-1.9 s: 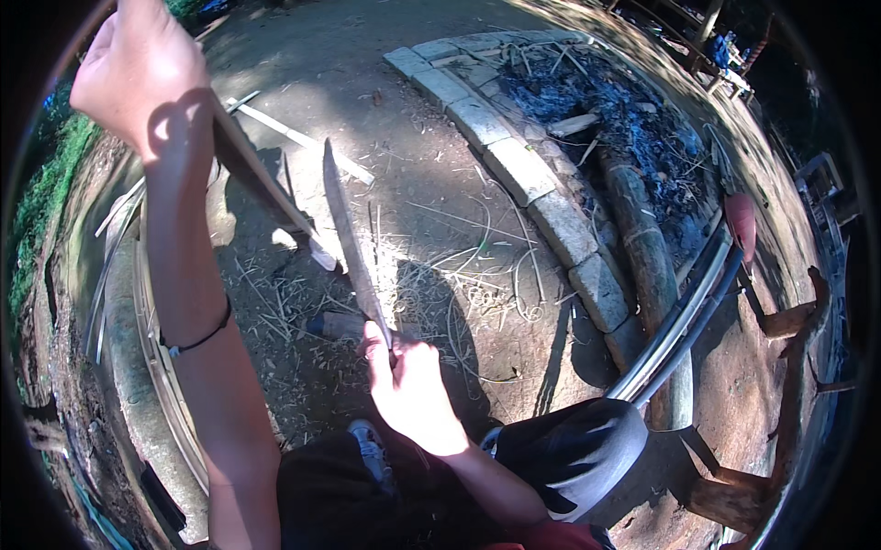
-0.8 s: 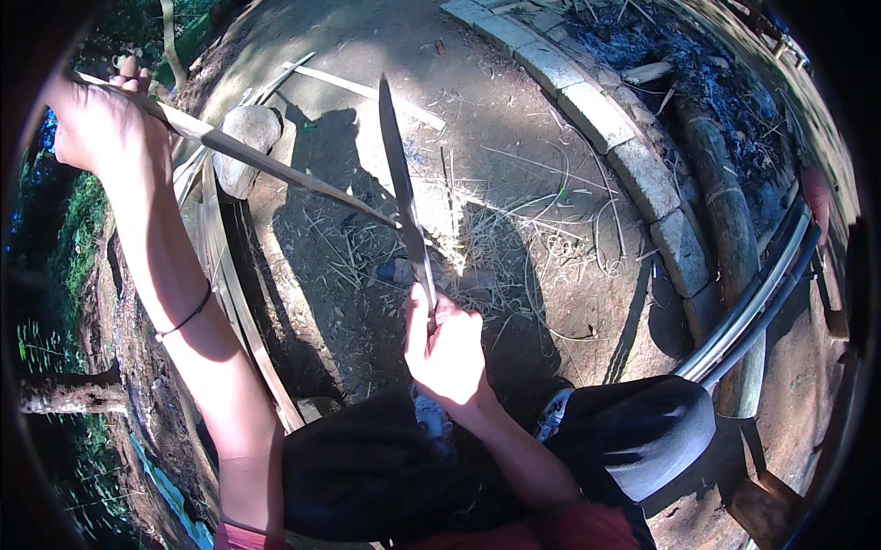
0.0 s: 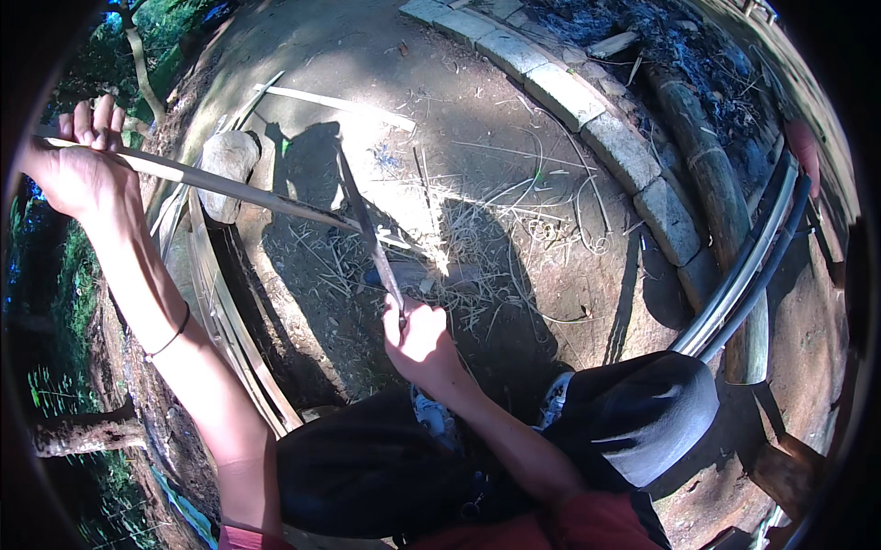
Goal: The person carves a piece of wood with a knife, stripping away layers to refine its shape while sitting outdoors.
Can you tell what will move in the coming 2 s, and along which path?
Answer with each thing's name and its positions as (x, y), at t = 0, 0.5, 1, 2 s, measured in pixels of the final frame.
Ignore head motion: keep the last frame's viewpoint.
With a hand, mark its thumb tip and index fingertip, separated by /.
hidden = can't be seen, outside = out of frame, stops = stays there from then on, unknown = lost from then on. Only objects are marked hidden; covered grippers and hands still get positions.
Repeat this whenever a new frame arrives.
split bamboo slat: (200, 179) (210, 175) (219, 171) (207, 177)

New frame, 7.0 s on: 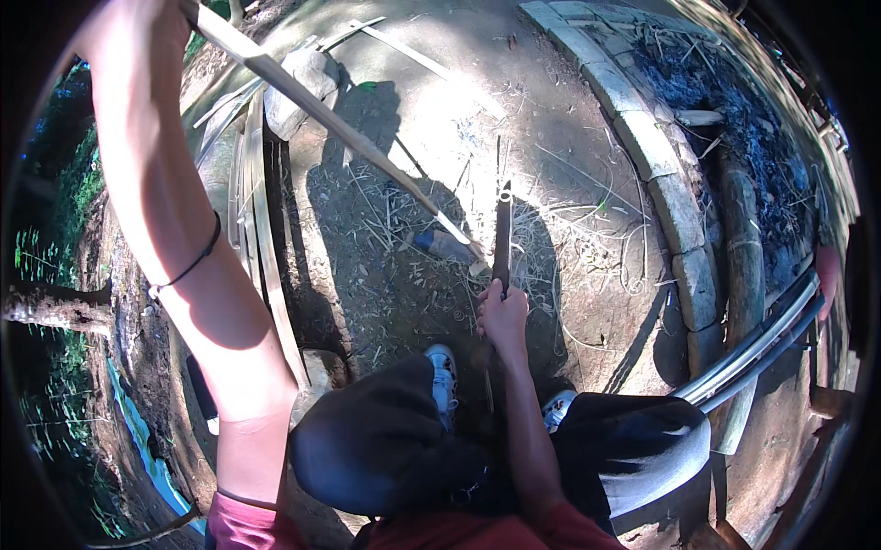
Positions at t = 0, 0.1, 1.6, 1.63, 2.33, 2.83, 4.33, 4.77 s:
split bamboo slat: (282, 85) (272, 93) (351, 75) (319, 79) (341, 72) (331, 61) (400, 38) (420, 23)
machete with wooden handle: (502, 245) (499, 242) (463, 188) (447, 202) (492, 219) (553, 229) (484, 200) (480, 200)
right hand: (494, 280)/(484, 301) (493, 281)/(483, 302) (445, 289)/(446, 310) (443, 293)/(445, 312) (493, 278)/(486, 307) (544, 273)/(528, 303) (488, 276)/(478, 283) (483, 280)/(478, 312)

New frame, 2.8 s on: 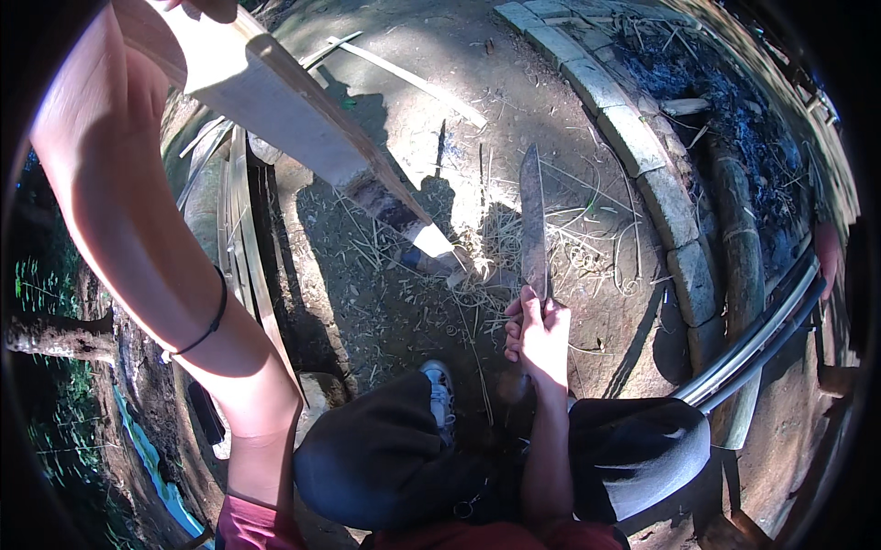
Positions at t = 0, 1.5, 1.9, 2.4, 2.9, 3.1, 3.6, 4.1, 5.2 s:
split bamboo slat: (275, 104) (337, 72) (346, 57) (423, 75) (352, 63) (319, 61) (256, 80) (275, 105) hidden
machete with wooden handle: (534, 241) (458, 219) (453, 220) (481, 198) (455, 234) (462, 256) (455, 262) (425, 243) (425, 230)
right hand: (528, 286)/(513, 317) (466, 296)/(458, 303) (460, 301)/(459, 333) (468, 288)/(468, 322) (454, 294)/(454, 324) (459, 300)/(458, 323) (451, 306)/(453, 326) (429, 323)/(430, 337) (421, 311)/(425, 318)

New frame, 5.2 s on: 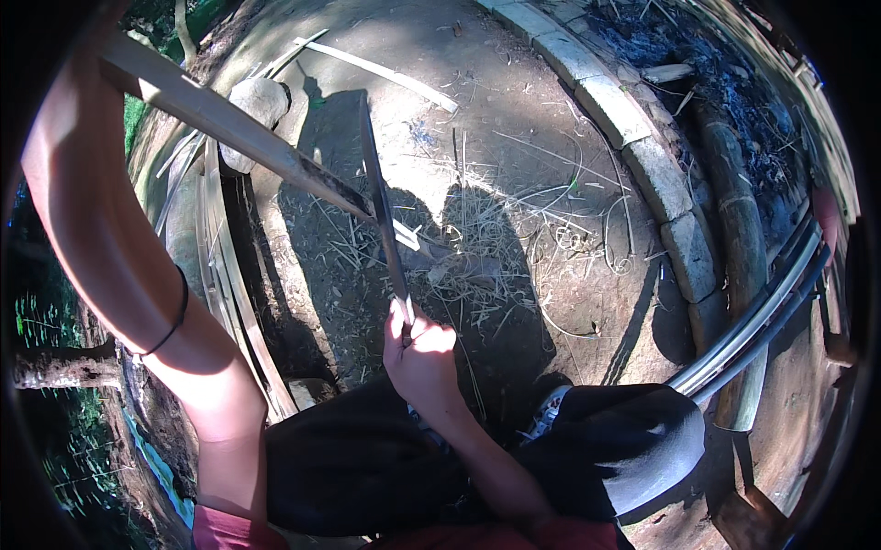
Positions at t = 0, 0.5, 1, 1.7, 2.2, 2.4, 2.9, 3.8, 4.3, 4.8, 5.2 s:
split bamboo slat: hidden hidden (211, 121) (165, 146) (162, 123) (192, 126) (226, 82) (211, 98) (218, 92) (267, 67) (232, 94)
machete with wooden handle: (385, 227) (352, 223) (327, 199) (400, 232) (417, 233) (421, 243) (446, 263) (424, 252) (434, 258) stops
right hand: (389, 313)/(395, 319) (367, 305)/(375, 328) (356, 306)/(372, 333) (413, 289)/(423, 309) (429, 295)/(438, 329) (424, 298)/(439, 321) (451, 297)/(455, 328) (424, 298)/(432, 323) (428, 295)/(429, 319) (421, 299)/(421, 318) (428, 297)/(431, 313)

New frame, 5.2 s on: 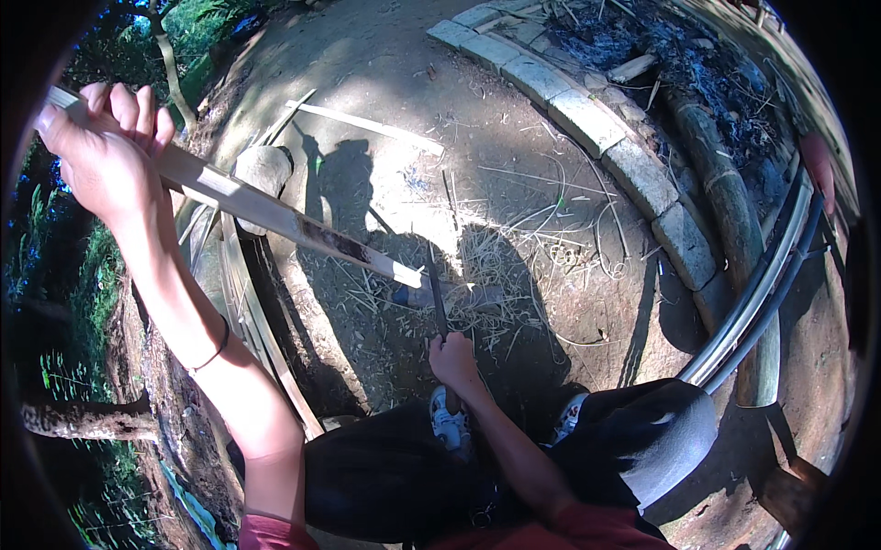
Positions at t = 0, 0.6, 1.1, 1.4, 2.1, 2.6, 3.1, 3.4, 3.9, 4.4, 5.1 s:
split bamboo slat: (241, 201) (205, 233) (212, 229) (211, 219) (230, 208) (225, 193) (221, 201) (223, 214) (198, 186) (200, 206) (268, 181)
machete with wooden handle: (436, 296) (414, 283) (396, 273) (432, 286) (420, 275) (443, 295) (440, 295) (418, 286) (448, 277) (430, 291) (455, 277)
right hand: (435, 331)/(441, 345) (423, 326)/(436, 343) (411, 329)/(423, 343) (434, 321)/(443, 335) (425, 319)/(437, 333) (441, 332)/(451, 345) (443, 328)/(451, 341) (425, 335)/(434, 349) (451, 322)/(460, 335) (436, 332)/(446, 347) (449, 317)/(453, 337)

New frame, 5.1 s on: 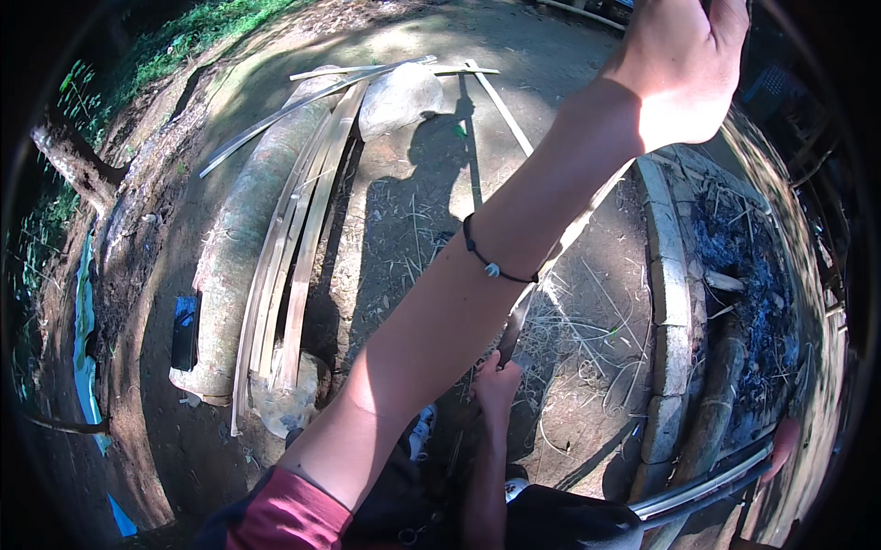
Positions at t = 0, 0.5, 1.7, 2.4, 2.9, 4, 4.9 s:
split bamboo slat: (606, 192) (605, 127) outside (702, 72) (715, 194) (544, 238) (570, 204)
machete with wooden handle: (513, 327) (528, 341) (670, 295) (597, 237) (661, 266) (642, 295) (643, 434)
right hand: (483, 353)/(473, 370) (514, 374)/(505, 391) (620, 321)/(618, 336) (527, 284)/(539, 293) (595, 279)/(614, 292) (608, 298)/(607, 303) (660, 500)/(635, 534)

